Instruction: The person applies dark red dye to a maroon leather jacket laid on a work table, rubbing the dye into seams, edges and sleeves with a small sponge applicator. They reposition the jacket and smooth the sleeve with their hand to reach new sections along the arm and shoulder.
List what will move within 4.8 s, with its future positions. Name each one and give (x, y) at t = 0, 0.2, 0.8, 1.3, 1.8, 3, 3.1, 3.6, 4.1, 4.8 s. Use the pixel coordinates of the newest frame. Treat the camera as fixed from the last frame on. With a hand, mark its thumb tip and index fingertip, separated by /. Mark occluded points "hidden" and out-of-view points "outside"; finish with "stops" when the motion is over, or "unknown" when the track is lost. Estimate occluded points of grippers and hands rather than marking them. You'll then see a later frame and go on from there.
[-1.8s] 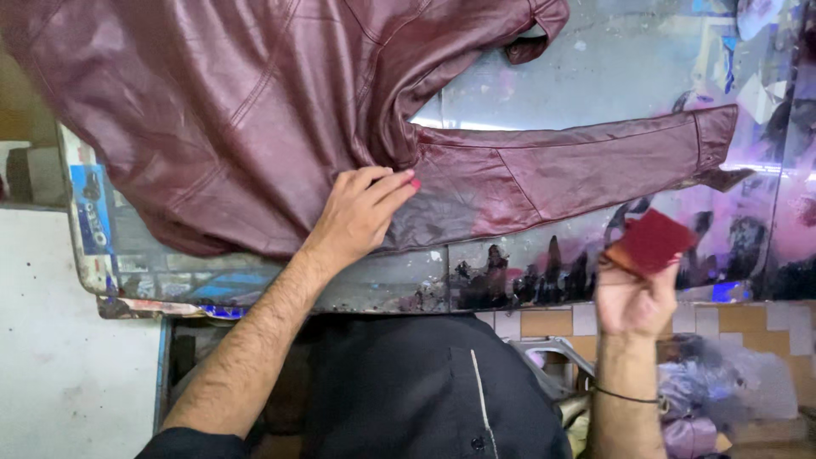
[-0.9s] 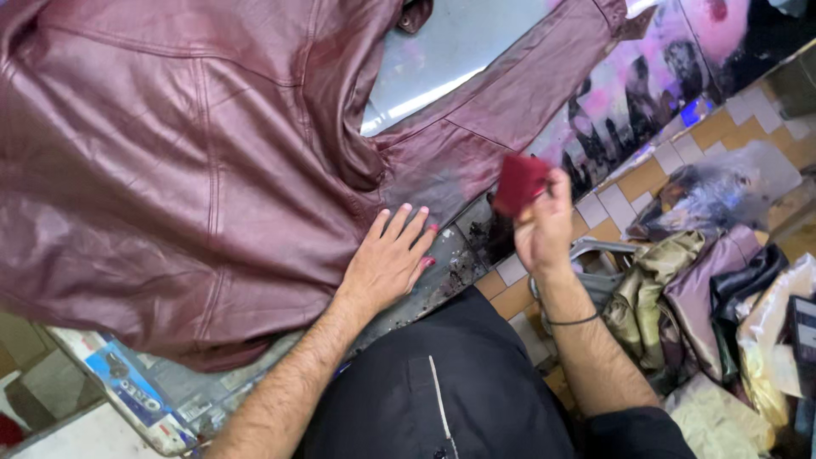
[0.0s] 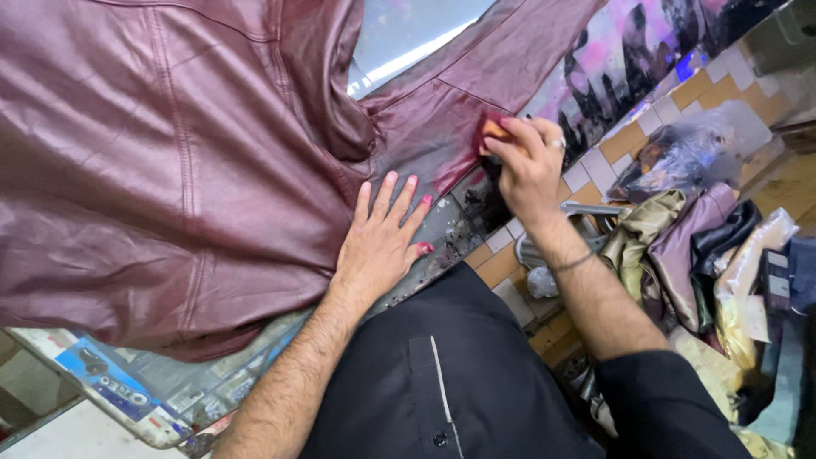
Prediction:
small dye-stained orange sponge: (493, 134) (477, 155) (518, 122) (518, 127) (454, 153) (479, 106) (514, 88) (479, 94) (464, 82) (421, 118)
left hand: (428, 252)/(427, 199) (428, 250)/(427, 197) (425, 231)/(420, 188) (424, 228)/(423, 184) (415, 215)/(412, 188) (411, 207)/(413, 181) (411, 208)/(411, 181) (412, 210)/(412, 182) (412, 209)/(414, 185) (406, 212)/(367, 148)
right hand: (480, 157)/(473, 156) (487, 161)/(479, 160) (518, 148)/(518, 133) (517, 154)/(513, 141) (471, 159)/(462, 154) (494, 121)/(481, 122) (506, 115)/(497, 115) (482, 111)/(475, 112) (477, 98)/(462, 97) (428, 143)/(415, 138)

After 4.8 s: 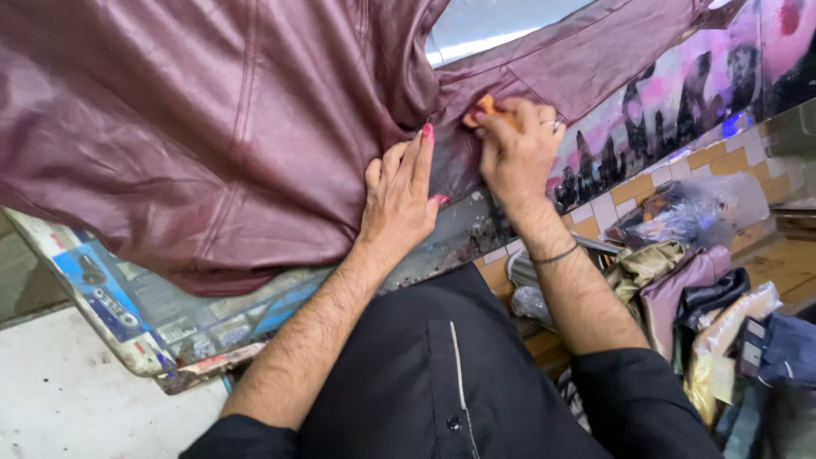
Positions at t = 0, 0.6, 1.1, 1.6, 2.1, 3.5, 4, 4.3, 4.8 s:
small dye-stained orange sponge: (481, 111) (488, 145) (468, 120) (434, 126) (480, 150) (445, 153) (479, 84) (420, 149) (468, 108)
maroon leather jacket: (309, 112) (306, 108) (307, 110) (306, 113) (309, 109) (303, 92) (297, 93) (297, 85) (296, 86)
left hand: (440, 201)/(425, 127) (422, 180)/(428, 122) (404, 164)/(397, 98) (400, 159)/(395, 97) (416, 183)/(408, 109) (429, 212)/(410, 131) (424, 212)/(403, 130) stops
right hand: (481, 138)/(469, 129) (503, 154)/(497, 145) (466, 142)/(459, 132) (438, 138)/(430, 143) (477, 158)/(469, 155) (459, 168)/(451, 162) (467, 117)/(457, 103) (443, 162)/(432, 142) (450, 137)/(444, 125)

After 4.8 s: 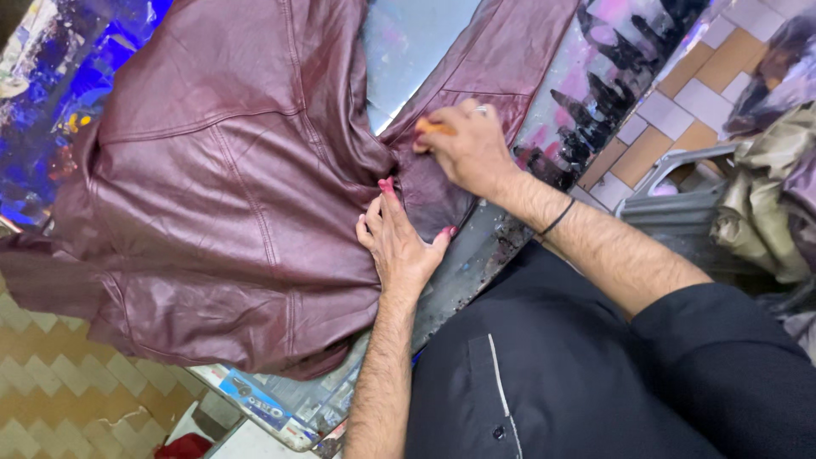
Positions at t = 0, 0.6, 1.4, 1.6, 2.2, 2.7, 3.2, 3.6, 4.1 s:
small dye-stained orange sponge: (431, 129) (449, 166) (506, 144) (529, 122) (481, 162) (498, 74) (475, 159) (456, 196) (473, 118)
left hand: (450, 231)/(378, 180) (453, 233)/(387, 180) (454, 238)/(393, 185) (454, 241)/(393, 187) stops
right hand: (431, 160)/(419, 154) (468, 155)/(457, 163) (525, 161)/(505, 155) (537, 149)/(522, 129) (498, 167)/(482, 172) (512, 97)/(499, 101) (500, 154)/(484, 157) (488, 199)/(465, 207) (489, 120)/(476, 129)

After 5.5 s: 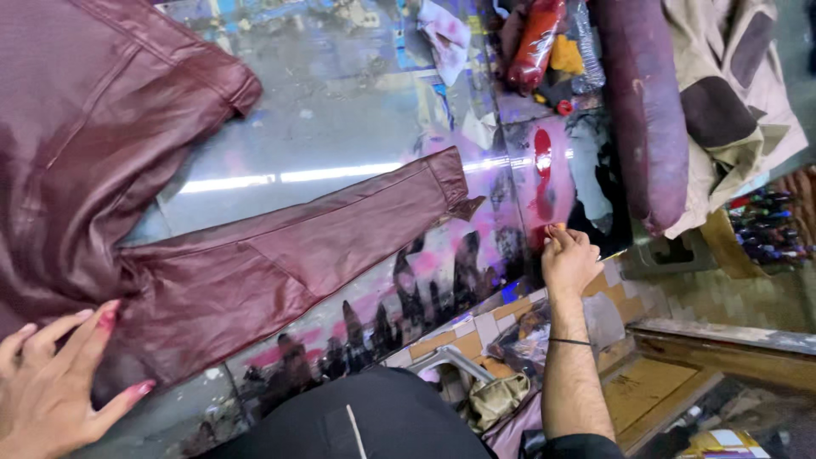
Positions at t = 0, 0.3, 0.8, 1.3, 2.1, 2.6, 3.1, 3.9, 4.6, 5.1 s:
small dye-stained orange sponge: (552, 232) (553, 178) (546, 209) (454, 252) (238, 355) (222, 348) (242, 350) (163, 379) (137, 390) (167, 372)
maroon leather jacket: (64, 198) (76, 199) outside outside (18, 266) (36, 267) (39, 266) (20, 268) stops
left hand: (153, 381)/(116, 302) (157, 375)/(114, 304) (126, 366)/(114, 303) (76, 359)/(44, 294) (124, 427)/(143, 394) (128, 428)/(154, 391) (136, 427)/(156, 390) (108, 431)/(107, 404) (110, 427)/(105, 395) (104, 429)/(101, 398)
right hand: (545, 224)/(553, 213) (549, 175)/(557, 162) (540, 218)/(532, 212) unknown

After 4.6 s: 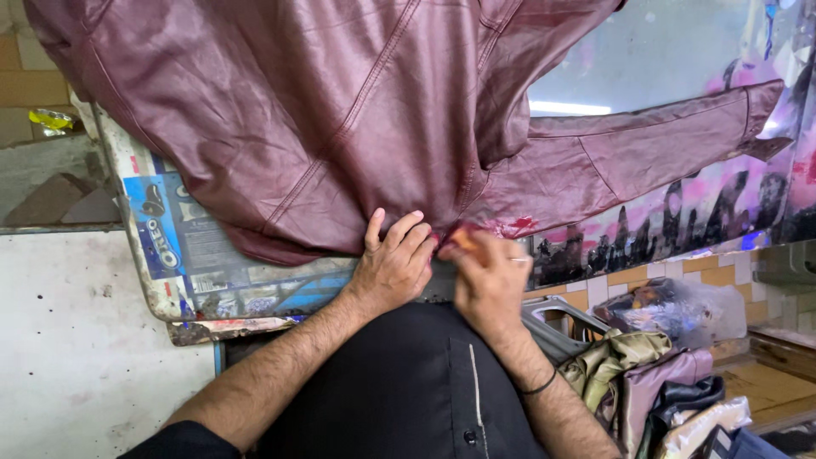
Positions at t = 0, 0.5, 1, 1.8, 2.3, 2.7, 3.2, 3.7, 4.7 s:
small dye-stained orange sponge: (459, 240) (484, 232) (529, 221) (572, 218) (494, 214) (475, 203) (512, 230) (519, 195) (555, 199)
maroon leather jacket: (402, 125) (401, 123) (399, 122) (399, 121) (400, 119) (400, 123) (407, 117) (404, 112) (408, 101)
left hand: (430, 264)/(432, 238) (428, 263)/(431, 239) (427, 271)/(435, 249) (430, 269)/(437, 247) (428, 251)/(444, 210) (425, 253)/(438, 209) (429, 253)/(450, 206) (432, 224)/(461, 174) (437, 212)/(475, 169)
right hand: (468, 268)/(456, 245) (474, 259)/(465, 243) (519, 251)/(519, 231) (562, 240)/(556, 226) (485, 240)/(477, 224) (478, 226)/(468, 213) (525, 246)/(505, 230) (511, 217)/(505, 203) (539, 219)/(542, 201)

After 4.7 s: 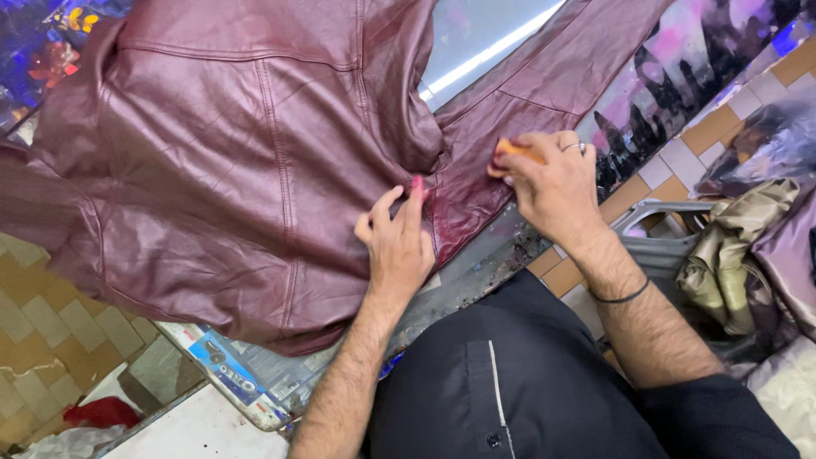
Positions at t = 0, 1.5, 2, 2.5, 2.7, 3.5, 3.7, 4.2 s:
small dye-stained orange sponge: (513, 153) (481, 97) (494, 161) (571, 126) (524, 158) (489, 85) (510, 70) (568, 98)
left hand: (420, 228)/(418, 179) (412, 199)/(390, 135) (414, 199)/(397, 138) (419, 198)/(405, 137) stops
right hand: (511, 178)/(501, 163) (471, 124)/(458, 113) (514, 163)/(500, 154) (553, 159)/(538, 154) (541, 167)/(524, 162) (502, 97)/(490, 100) (506, 90)/(500, 95) (564, 118)/(554, 120)

